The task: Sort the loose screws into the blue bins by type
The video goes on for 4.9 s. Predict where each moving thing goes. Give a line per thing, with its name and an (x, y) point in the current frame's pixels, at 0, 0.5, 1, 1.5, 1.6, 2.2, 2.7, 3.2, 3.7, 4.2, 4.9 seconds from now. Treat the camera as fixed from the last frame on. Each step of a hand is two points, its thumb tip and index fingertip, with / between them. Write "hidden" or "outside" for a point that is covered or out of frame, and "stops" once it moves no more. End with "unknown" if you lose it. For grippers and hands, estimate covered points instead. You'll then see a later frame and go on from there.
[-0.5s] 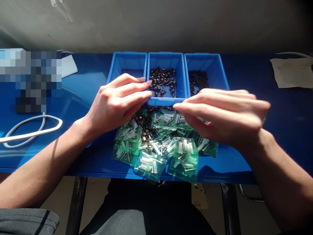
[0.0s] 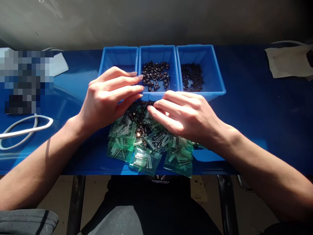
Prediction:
right hand: (155, 109)/(156, 113) (200, 74)/(189, 71) (176, 104)/(173, 112) (160, 120)/(151, 129) (161, 114)/(154, 123) (165, 107)/(156, 109) (159, 110)/(158, 116) (165, 97)/(171, 86) (155, 132)/(146, 134) (197, 70)/(195, 54) (147, 155)/(144, 152)

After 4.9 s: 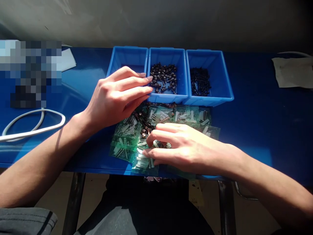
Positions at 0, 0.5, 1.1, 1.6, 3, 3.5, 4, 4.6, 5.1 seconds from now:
green plastic bag of screws and wall plugs: (144, 161) (143, 148) (158, 119) stops
left hand: (145, 99)/(158, 94) (145, 99)/(159, 94) (145, 97)/(153, 92) (145, 97)/(152, 91) unknown
right hand: (152, 156)/(148, 153) (155, 147)/(148, 151) (162, 136)/(152, 132) (158, 138)/(156, 143) (160, 131)/(158, 132) (161, 131)/(160, 132) (162, 136)/(158, 137) (183, 116)/(188, 111) (202, 91)/(196, 85)

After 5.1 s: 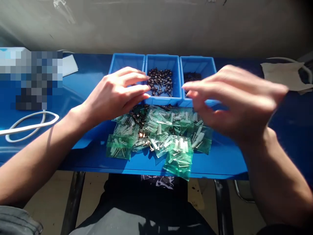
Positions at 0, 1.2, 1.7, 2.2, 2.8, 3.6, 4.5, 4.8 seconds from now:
left hand: (147, 96)/(149, 90) (142, 94)/(143, 91) stops
right hand: (192, 93)/(186, 88) (171, 110)/(170, 97) (141, 123)/(142, 125) (145, 115)/(143, 122) (186, 82)/(182, 79) (145, 136)/(142, 137) (143, 134)/(148, 141) (142, 134)/(148, 139)

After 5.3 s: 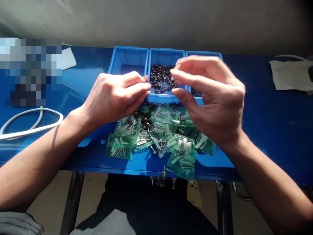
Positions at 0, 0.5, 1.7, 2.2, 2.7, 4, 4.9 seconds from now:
left hand: (146, 94)/(147, 91) (145, 93)/(147, 91) (146, 93)/(148, 91) (144, 95)/(147, 90) (144, 94)/(148, 90) (146, 96)/(147, 90) (142, 87)/(154, 69)
right hand: (174, 92)/(167, 84) (160, 173)/(171, 175) (162, 156)/(172, 158) (183, 102)/(181, 78) (158, 152)/(160, 156) (167, 123)/(153, 116) (147, 120)/(148, 127)

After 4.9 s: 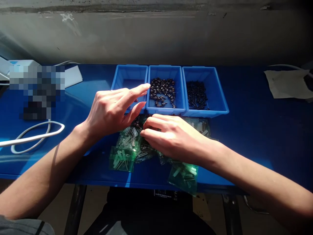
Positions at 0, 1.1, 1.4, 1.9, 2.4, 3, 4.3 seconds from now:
left hand: (141, 102)/(152, 87) (144, 108)/(150, 101) (146, 110)/(149, 102) (144, 108)/(151, 103) (147, 109)/(149, 102) (146, 109)/(150, 104) (146, 110)/(150, 105)
right hand: (147, 132)/(148, 138) (167, 100)/(163, 95) (149, 131)/(145, 131) (154, 127)/(145, 131) (191, 94)/(185, 87) (146, 138)/(148, 140) (165, 122)/(158, 121)

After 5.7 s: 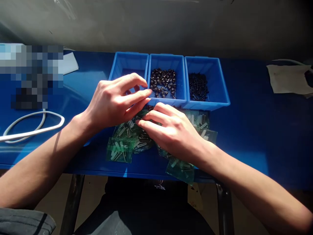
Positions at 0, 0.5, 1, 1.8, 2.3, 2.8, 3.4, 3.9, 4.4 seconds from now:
right hand: (146, 124)/(141, 126) (144, 119)/(144, 126) (141, 128)/(143, 129) (166, 109)/(157, 114) (180, 90)/(174, 75) (144, 131)/(142, 136) (160, 114)/(153, 122) (155, 116)/(146, 115) (150, 119)/(146, 123)

